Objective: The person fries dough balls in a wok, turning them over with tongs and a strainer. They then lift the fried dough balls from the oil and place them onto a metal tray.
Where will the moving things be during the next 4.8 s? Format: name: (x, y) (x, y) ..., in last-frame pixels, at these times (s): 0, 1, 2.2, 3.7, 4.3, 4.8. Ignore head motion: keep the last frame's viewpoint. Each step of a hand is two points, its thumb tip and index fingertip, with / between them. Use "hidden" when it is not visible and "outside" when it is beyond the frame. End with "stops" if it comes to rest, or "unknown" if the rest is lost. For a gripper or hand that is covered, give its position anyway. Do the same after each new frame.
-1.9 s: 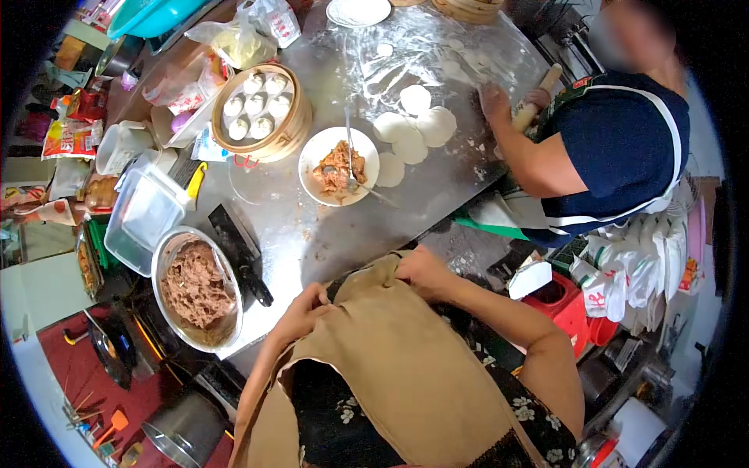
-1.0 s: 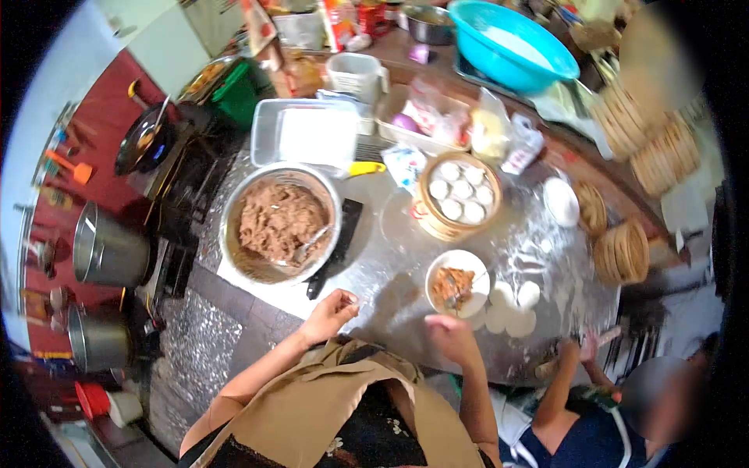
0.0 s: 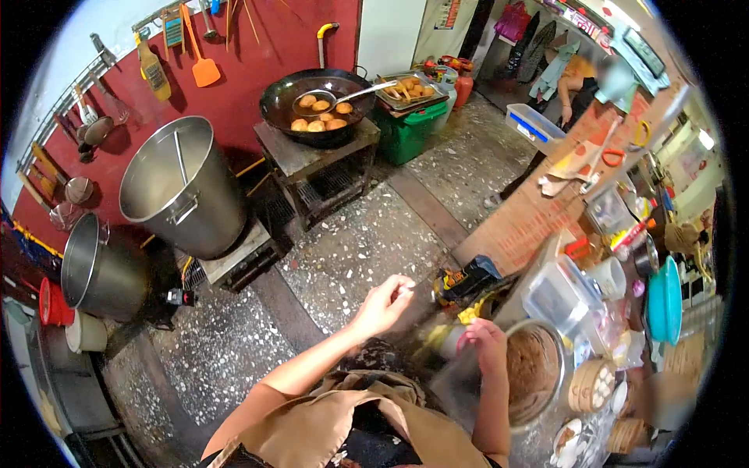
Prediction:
long-handled metal mesh strainer: (339, 101) (339, 101) (339, 101) (310, 119) (283, 110) (277, 107)
bamboo tongs: (401, 90) (401, 90) (401, 90) (352, 71) (340, 114) (334, 116)
fried dough ball: (307, 102) (307, 102) (307, 102) (307, 107) (298, 93) (291, 89)
fried dough ball: (321, 105) (321, 105) (321, 105) (302, 112) (286, 97) (279, 94)
left hand: (409, 293)/(410, 284) (321, 103)/(320, 100) (319, 86)/(315, 83) (317, 103)/(322, 105) (278, 112)/(273, 117) (272, 115)/(271, 119)
right hand: (477, 321)/(473, 316) (390, 120)/(389, 118) (377, 130)/(378, 135) (352, 88)/(353, 92) (355, 123)/(365, 113) (345, 122)/(354, 115)

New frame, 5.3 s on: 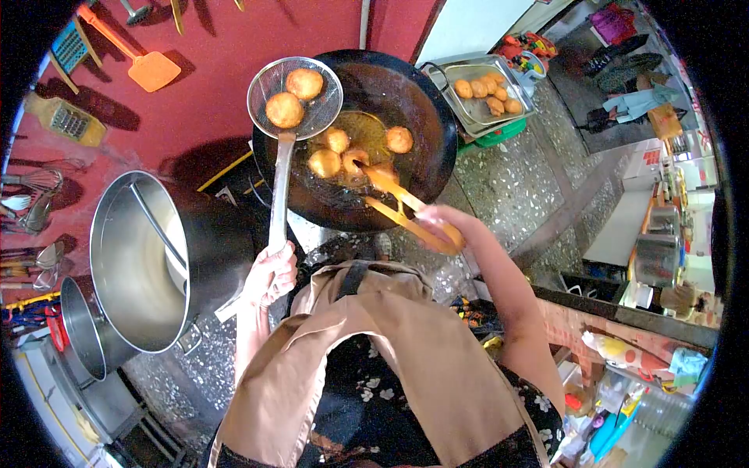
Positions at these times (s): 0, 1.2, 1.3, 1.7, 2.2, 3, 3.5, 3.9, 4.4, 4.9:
long-handled metal mesh strainer: (286, 146) (322, 172) (330, 174) (318, 167) (318, 168) (311, 165) (315, 172) (335, 173) (309, 166) (314, 176)
bamboo tongs: (405, 208) (386, 148) (388, 147) (407, 205) (421, 198) (406, 189) (423, 188) (413, 185) (405, 154) (422, 157)
fried dough ball: (304, 84) (343, 103) (340, 104) (321, 105) (316, 108) (307, 104) (310, 114) (328, 116) (296, 109) (305, 120)
fried dough ball: (284, 110) (327, 136) (336, 137) (323, 131) (320, 133) (312, 130) (315, 140) (334, 142) (303, 135) (312, 145)
fried dough ball: (398, 139) (398, 139) (398, 139) (398, 139) (398, 139) (398, 139) (398, 139) (398, 139) (398, 139) (391, 111)
fried dough ball: (383, 175) (383, 175) (383, 175) (383, 175) (387, 150) (379, 160) (396, 141) (361, 138) (332, 129) (339, 140)
fried dough ball: (355, 161) (366, 115) (367, 111) (345, 111) (343, 112) (332, 108) (335, 119) (354, 118) (320, 108) (332, 119)
left hand: (288, 244)/(289, 248) (319, 263)/(314, 265) (326, 264)/(320, 265) (315, 258)/(312, 258) (313, 256)/(310, 258) (314, 259)/(311, 257) (320, 260)/(316, 260) (323, 260)/(326, 258) (314, 268)/(312, 265) (317, 266)/(315, 265)
right hand: (421, 216)/(416, 231) (400, 177)/(406, 168) (397, 175)/(414, 158) (426, 229)/(444, 204) (436, 219)/(437, 217) (426, 201)/(436, 179) (440, 210)/(442, 203) (427, 215)/(456, 184) (426, 169)/(437, 141) (437, 177)/(444, 167)

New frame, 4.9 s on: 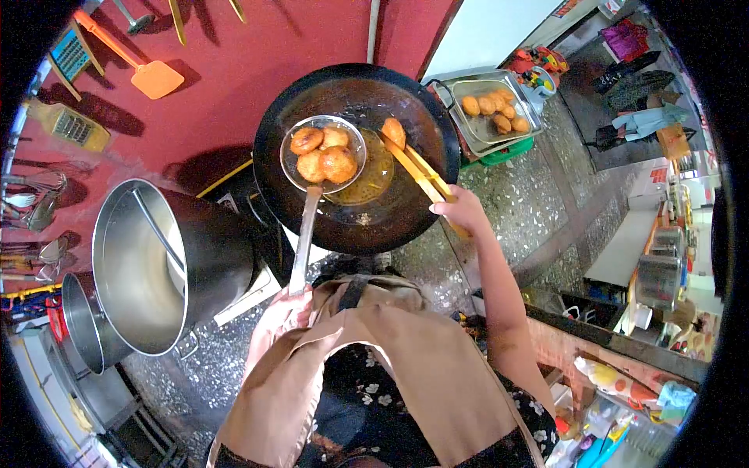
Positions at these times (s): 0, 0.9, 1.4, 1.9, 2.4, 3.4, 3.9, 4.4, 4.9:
long-handled metal mesh strainer: (312, 199) (329, 205) (320, 191) (335, 195) (313, 218) (294, 243) (284, 174) (294, 224) (286, 261)
bamboo tongs: (424, 178) (452, 197) (399, 238) (406, 231) (373, 260) (393, 288) (407, 268) (416, 291) (406, 303)
fried dough ball: (305, 140) (325, 142) (320, 127) (344, 127) (335, 158) (309, 192) (295, 72) (304, 151) (291, 208)
fried dough ball: (311, 166) (330, 170) (326, 155) (345, 159) (332, 188) (307, 217) (299, 123) (305, 186) (295, 235)
fried dough ball: (393, 133) (350, 146) (341, 134) (384, 134) (370, 176) (341, 220) (347, 88) (338, 191) (313, 247)
fried dough ball: (338, 164) (360, 170) (358, 150) (373, 154) (362, 179) (340, 201) (367, 100) (357, 164) (334, 210)
left hand: (310, 291)/(309, 288) (311, 302)/(314, 295) (291, 284)/(296, 281) (296, 288)/(300, 285) (256, 279)/(266, 279) (252, 283)/(249, 287) (223, 295)/(235, 290) (244, 309)/(249, 308) (251, 310)/(250, 311)
right hand: (436, 205)/(444, 193) (450, 230)/(482, 204) (398, 275)/(438, 248) (402, 269)/(443, 244) (362, 294)/(407, 282) (367, 314)/(401, 303) (379, 299)/(419, 289) (390, 319)/(422, 309) (383, 329)/(421, 317)

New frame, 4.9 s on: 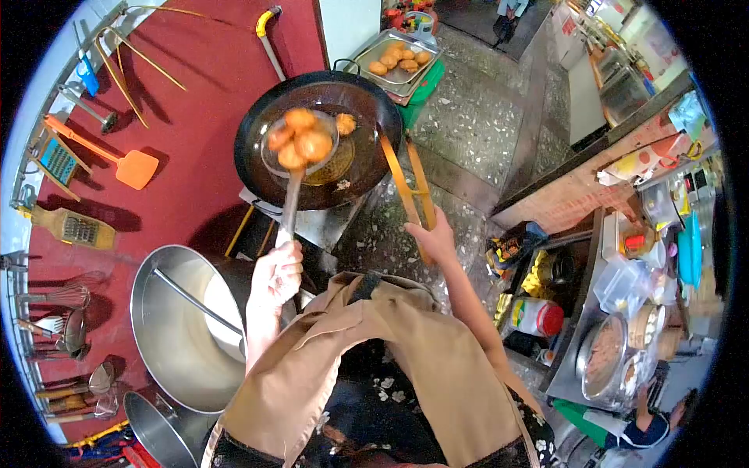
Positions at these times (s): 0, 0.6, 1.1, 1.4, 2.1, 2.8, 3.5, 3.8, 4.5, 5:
long-handled metal mesh strainer: (295, 181) (250, 98) (290, 192) (232, 96) (276, 146) (277, 132) (295, 142) (307, 146) (353, 105) (340, 97)
bamboo tongs: (413, 193) (397, 183) (406, 188) (371, 157) (368, 118) (367, 81) (361, 136) (356, 121) (409, 66) (425, 61)
fried dough ball: (280, 137) (230, 36) (276, 146) (211, 38) (250, 110) (249, 97) (271, 107) (283, 109) (320, 79) (303, 80)
fried dough ball: (291, 156) (244, 60) (288, 165) (226, 61) (264, 125) (263, 111) (286, 120) (296, 123) (337, 90) (321, 87)
fried dough ball: (300, 119) (260, 15) (297, 128) (247, 15) (264, 97) (264, 85) (287, 93) (302, 95) (364, 51) (394, 45)
fried dough ball: (312, 145) (276, 45) (311, 154) (257, 44) (281, 112) (282, 98) (303, 107) (316, 114) (348, 81) (329, 77)
fried dough ball: hidden hidden hidden hidden hidden hidden hidden hidden (335, 71) (314, 68)
fried dough ball: (318, 126) (318, 126) (318, 126) (318, 126) (323, 107) (338, 117) stops
left hand: (287, 244)/(287, 246) (248, 227)/(256, 216) (282, 256)/(281, 261) (232, 223)/(241, 216) (303, 218)/(306, 219) (307, 201)/(309, 202) (311, 203)/(314, 208) (335, 209)/(335, 212) (399, 148)/(398, 153) (398, 126)/(396, 131)
right hand: (410, 223)/(434, 201) (397, 216)/(418, 197) (405, 220)/(427, 196) (390, 174)/(396, 143) (378, 126)/(388, 117) (380, 100)/(391, 76) (381, 162)/(387, 120) (371, 139)/(378, 108) (430, 72)/(420, 77) (439, 72)/(438, 61)

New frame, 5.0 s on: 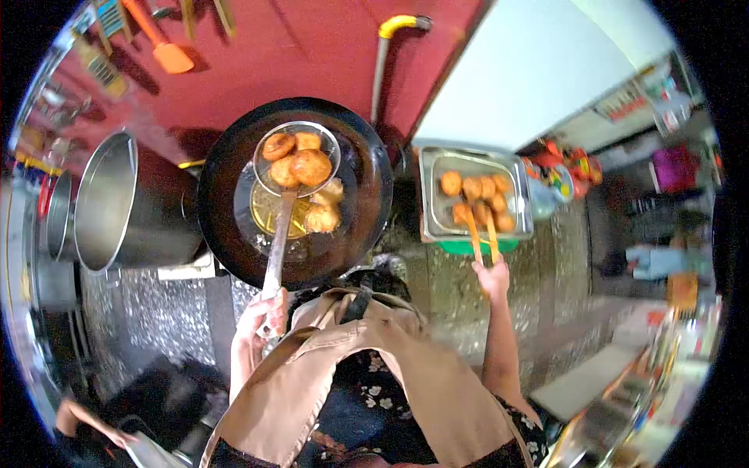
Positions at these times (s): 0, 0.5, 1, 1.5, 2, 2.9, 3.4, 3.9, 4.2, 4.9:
long-handled metal mesh strainer: (287, 202) (345, 205) (352, 212) (366, 177) (363, 183) (369, 181) (353, 188) (357, 187) (365, 202) (355, 205)
bamboo tongs: (483, 238) (405, 185) (414, 178) (502, 170) (496, 183) (378, 119) (486, 165) (484, 191) (413, 169) (415, 174)
fried dough ball: (277, 146) (309, 151) (310, 158) (329, 135) (315, 139) (320, 120) (437, 142) hidden hidden hidden
fried dough ball: (284, 172) (325, 175) (332, 177) (349, 151) (338, 154) (347, 146) (335, 158) (338, 156) (343, 169) (332, 171)
fried dough ball: (310, 167) (350, 160) (346, 164) (459, 157) hidden hidden hidden hidden hidden hidden
fried dough ball: (308, 142) (336, 137) (336, 144) (347, 122) (336, 123) (353, 118) (337, 129) (341, 126) (348, 135) (339, 137)
left hand: (279, 295)/(282, 293) (394, 293)/(390, 291) (405, 294)/(402, 288) (422, 256)/(420, 249) (431, 253)/(425, 248) (436, 259)/(430, 261) (416, 269)/(409, 268) (421, 271)/(414, 270) (431, 287)/(425, 288) (430, 295)/(422, 299)
right hand: (476, 264)/(495, 252) (432, 209)/(431, 163) (451, 191)/(434, 189) (531, 178)/(518, 174) (515, 197)/(503, 186) (413, 125)/(394, 108) (517, 178)/(502, 166) (510, 212)/(506, 178) (445, 194)/(440, 152) (447, 194)/(431, 175)

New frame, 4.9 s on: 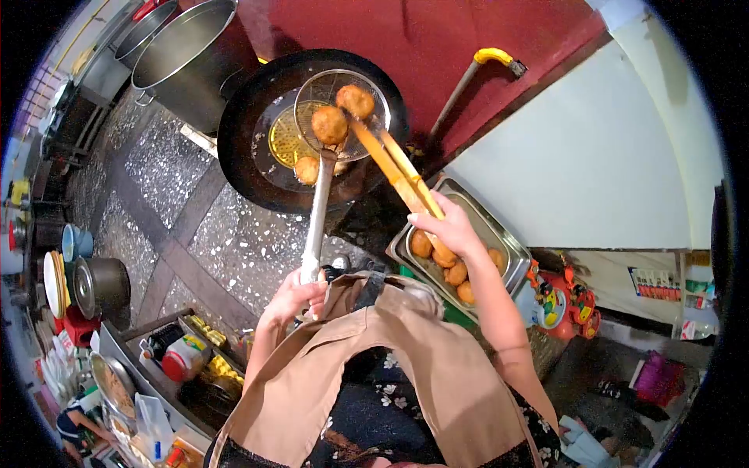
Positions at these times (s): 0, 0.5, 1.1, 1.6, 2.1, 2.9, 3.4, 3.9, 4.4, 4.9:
long-handled metal mesh strainer: (326, 164) (389, 175) (432, 221) (438, 235) (429, 234) (426, 238) (423, 242) (423, 241) (426, 229) (421, 226)
bamboo tongs: (403, 180) (455, 220) (467, 268) (470, 284) (473, 289) (470, 297) (472, 288) (472, 287) (476, 279) (473, 275)
fried dough ball: (329, 124) (415, 140) (465, 210) hidden hidden hidden hidden hidden hidden hidden
fried dough ball: (355, 102) (448, 134) (486, 208) hidden hidden hidden hidden hidden hidden hidden
left hand: (329, 284)/(322, 282) (337, 293)/(330, 286) (369, 295)/(363, 288) (385, 307)/(376, 301) (375, 297)/(368, 289) (368, 292)/(364, 283) (366, 293)/(362, 283) (368, 294)/(362, 286) (376, 288)/(367, 281) (371, 291)/(365, 282)
right hand: (414, 215)/(420, 194) (452, 258)/(451, 246) (465, 287)/(456, 284) (472, 302)/(459, 298) (472, 301)/(464, 301) (465, 310)/(457, 309) (470, 289)/(464, 290) (469, 290)/(469, 289) (469, 292)/(471, 290) (463, 290)/(481, 287)

